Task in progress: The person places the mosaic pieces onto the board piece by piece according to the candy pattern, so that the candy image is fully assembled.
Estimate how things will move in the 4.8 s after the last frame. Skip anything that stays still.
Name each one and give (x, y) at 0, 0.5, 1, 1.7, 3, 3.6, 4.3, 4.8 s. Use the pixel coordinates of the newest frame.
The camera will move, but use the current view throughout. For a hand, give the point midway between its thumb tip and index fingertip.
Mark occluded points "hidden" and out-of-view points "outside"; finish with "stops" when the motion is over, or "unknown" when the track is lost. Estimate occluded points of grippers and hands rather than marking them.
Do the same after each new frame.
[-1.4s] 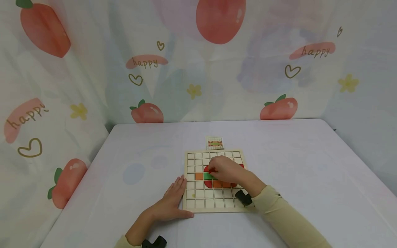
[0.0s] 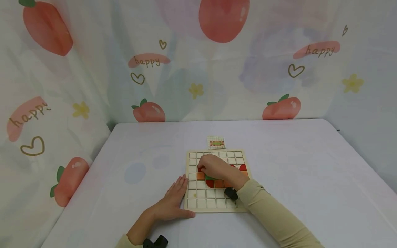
right hand: (208, 171) (206, 170) (214, 171) (237, 177) (266, 197) stops

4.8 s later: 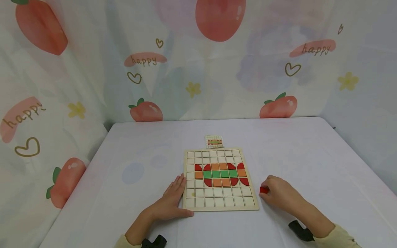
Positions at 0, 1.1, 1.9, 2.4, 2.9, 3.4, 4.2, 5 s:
red quarter-circle mosaic piece: (264, 190) (243, 181) (224, 179) (212, 180) (204, 182) (202, 183) (199, 183) (198, 183)
right hand: (267, 193) (247, 184) (228, 182) (217, 184) (210, 185) (208, 186) (206, 186) (208, 181)

